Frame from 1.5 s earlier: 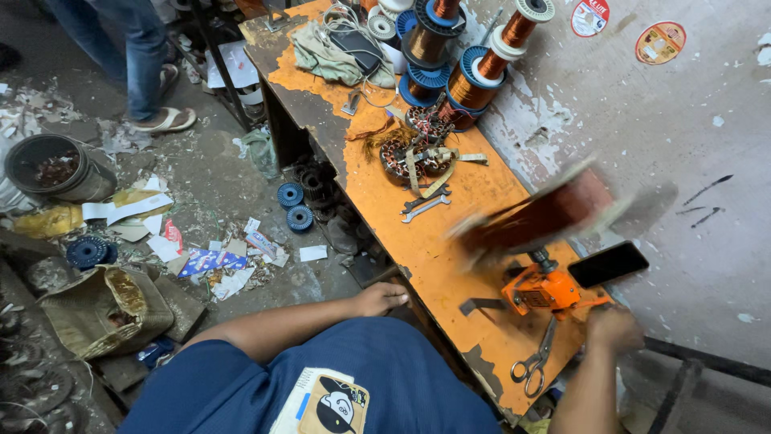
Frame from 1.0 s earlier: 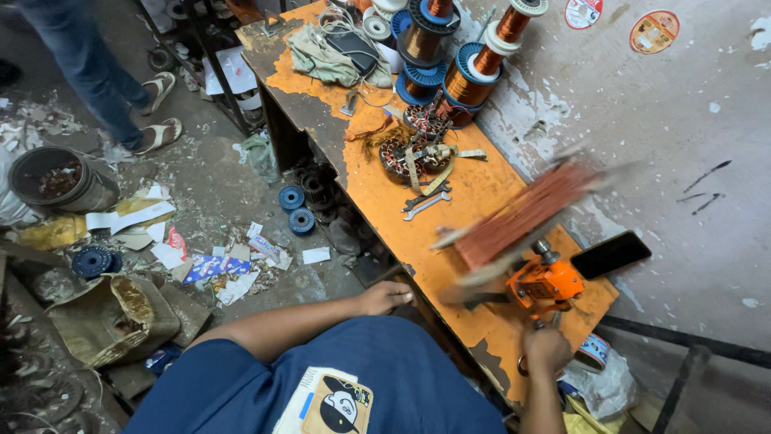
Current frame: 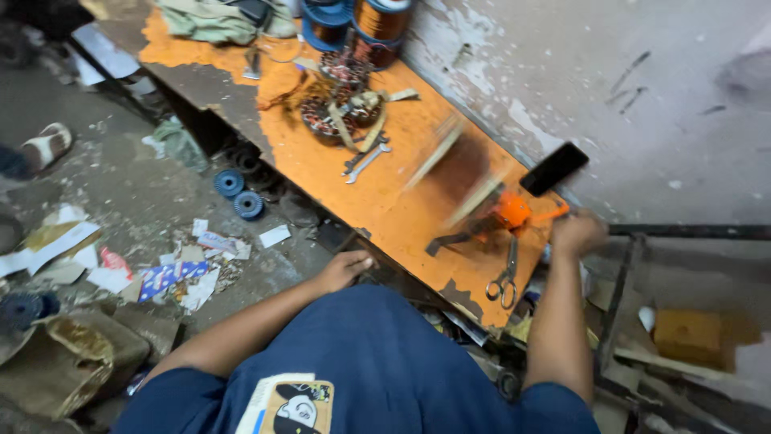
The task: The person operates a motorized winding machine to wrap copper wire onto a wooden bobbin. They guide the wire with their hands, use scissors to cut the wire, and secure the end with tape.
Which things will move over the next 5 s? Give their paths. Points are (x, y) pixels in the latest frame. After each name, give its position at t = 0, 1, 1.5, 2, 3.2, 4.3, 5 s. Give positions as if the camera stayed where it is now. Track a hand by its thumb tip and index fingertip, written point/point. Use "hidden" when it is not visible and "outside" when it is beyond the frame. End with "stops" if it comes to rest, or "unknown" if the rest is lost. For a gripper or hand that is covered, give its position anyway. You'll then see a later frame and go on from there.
winding former with copper wire coil: (455, 175) (465, 158) (477, 143) (470, 144) (474, 149) (466, 160) (463, 158)
orange winding machine crank handle: (554, 215) (513, 262) (555, 226) (526, 232) (556, 215) (530, 250) (533, 217)
right hand: (562, 207)/(575, 210) (510, 281)/(519, 284) (569, 227)/(582, 228) (512, 215)/(522, 220) (567, 213)/(579, 219) (541, 259)/(556, 270) (533, 213)/(546, 217)

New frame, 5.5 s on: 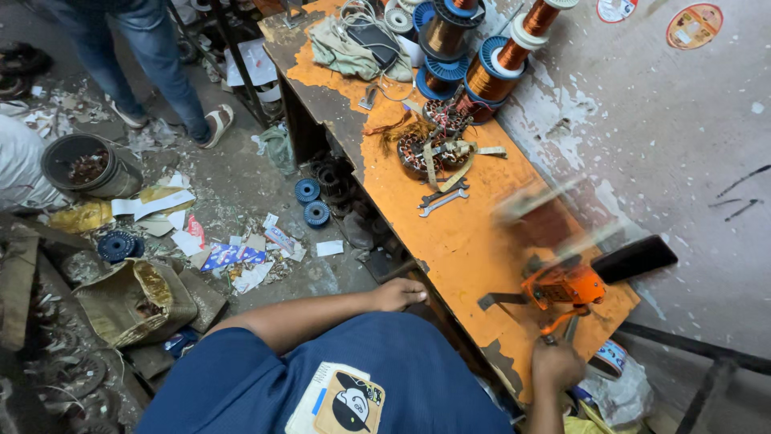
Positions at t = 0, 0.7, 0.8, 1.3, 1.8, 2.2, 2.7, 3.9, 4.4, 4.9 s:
winding former with copper wire coil: (548, 229) (552, 216) (544, 227) (547, 216) (564, 215) (564, 212) (558, 212) (569, 212) (558, 214) (523, 221)
orange winding machine crank handle: (557, 324) (622, 318) (631, 311) (583, 310) (563, 329) (593, 336) (623, 311) (587, 310) (571, 316) (576, 314)
left hand: (430, 295)/(432, 302) (430, 295)/(432, 302) (431, 295)/(433, 301) (430, 293)/(431, 300) (431, 296)/(434, 303) (431, 297)/(430, 305) (431, 296)/(429, 304) (433, 294)/(429, 303) (429, 297)/(425, 304) (421, 298)/(415, 307)
right hand: (542, 335)/(552, 340) (640, 326)/(659, 338) (647, 317)/(655, 326) (574, 302)/(584, 309) (546, 342)/(557, 349) (604, 356)/(611, 372) (646, 319)/(654, 326) (581, 301)/(594, 309) (542, 298)/(568, 302) (561, 303)/(569, 313)

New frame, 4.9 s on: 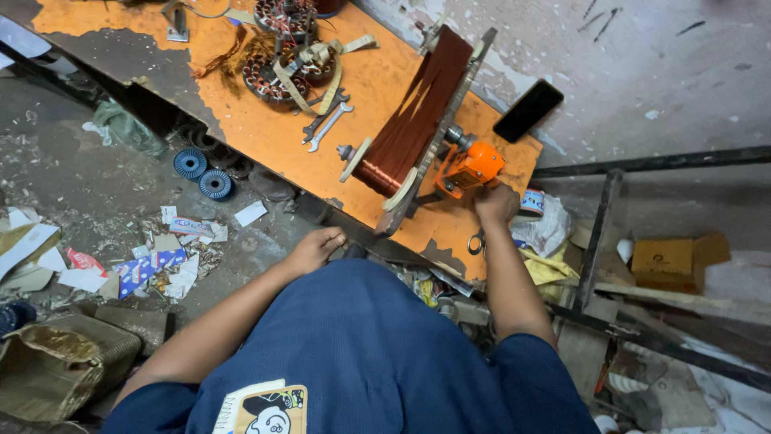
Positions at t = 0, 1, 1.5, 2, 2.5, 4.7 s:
winding former with copper wire coil: (417, 113) (436, 95) (406, 126) (392, 128) (399, 127) hidden
metal scissors: (478, 241) (478, 241) (478, 241) (478, 241) (491, 222) (491, 174)
left hand: (348, 235)/(346, 245) (350, 235)/(352, 244) (351, 231)/(350, 237) (332, 231)/(335, 222) (380, 121)/(396, 107) unknown
right hand: (477, 180)/(487, 186) (469, 187)/(484, 193) (471, 196)/(481, 194) (501, 215)/(513, 204) (469, 250)/(483, 245) (480, 203)/(501, 199)

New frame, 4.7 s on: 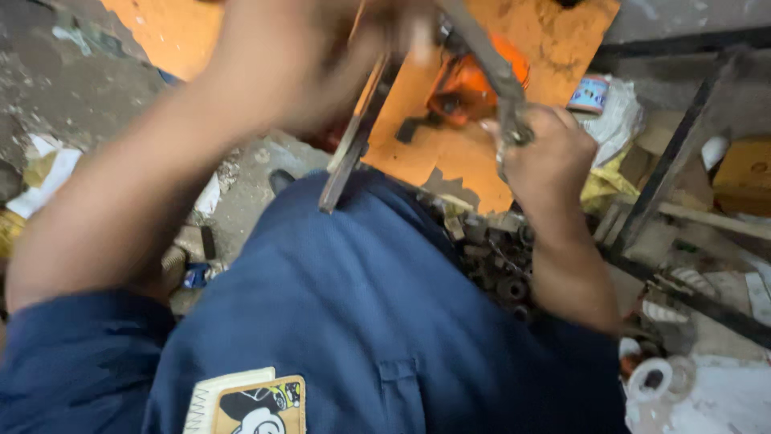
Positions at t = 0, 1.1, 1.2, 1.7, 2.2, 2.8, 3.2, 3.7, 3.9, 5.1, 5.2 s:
winding former with copper wire coil: hidden outside outside (403, 8) (429, 4) (439, 13) (445, 3) (443, 8) (441, 10) (437, 19) (439, 20)
metal scissors: (504, 90) (512, 146) stops
right hand: (491, 129)/(523, 123) (558, 55)/(573, 50) (513, 41)/(530, 31) (402, 36)/outside (396, 42)/(394, 1) (397, 42)/outside (406, 37)/outside (408, 39)/(416, 2) stops

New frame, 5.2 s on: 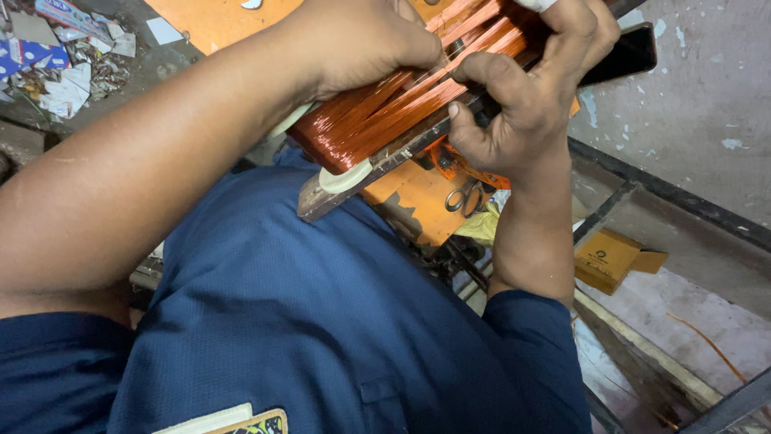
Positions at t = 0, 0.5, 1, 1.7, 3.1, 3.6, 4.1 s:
left hand: (434, 63)/(426, 68) (436, 69)/(424, 63) (432, 71)/(424, 59) (436, 74)/(423, 63) (426, 88)/(434, 31) (396, 126)/(418, 89) (405, 126)/(405, 107)
right hand: (446, 93)/(464, 70) (446, 94)/(466, 71) (445, 97)/(462, 43) (446, 94)/(460, 69) stops

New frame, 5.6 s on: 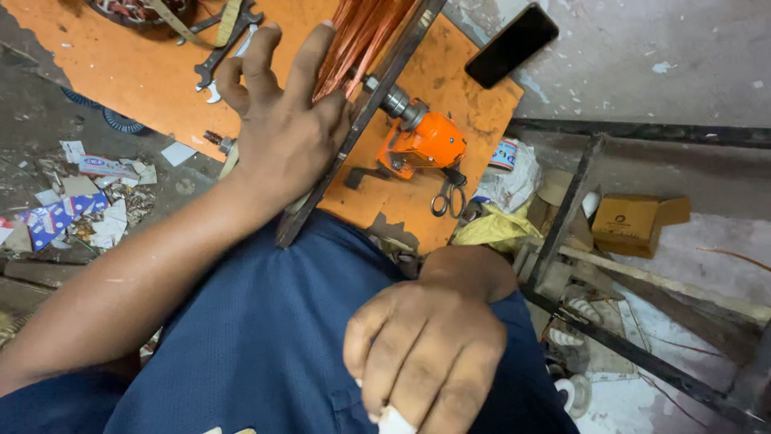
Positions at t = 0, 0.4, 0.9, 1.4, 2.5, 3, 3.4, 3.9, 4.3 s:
winding former with copper wire coil: (355, 60) (355, 59) (354, 64) (348, 63) (338, 60) (344, 63) (345, 62) (357, 65) (362, 62)
left hand: (324, 118)/(322, 107) (327, 116)/(320, 109) (330, 118)/(319, 112) (333, 122)/(327, 112) (338, 109)/(346, 94) (330, 102)/(331, 90) (325, 95)/(334, 80) (328, 70)/(334, 53) (342, 70)/(338, 61)
right hand: (452, 433)/outside (448, 415)/(437, 417) (380, 258)/(380, 262) (382, 87)/(372, 74) (382, 76)/(372, 64) (369, 62)/(370, 53) (372, 80)/(378, 68) (368, 80)/(374, 78) (360, 83)/(370, 86)

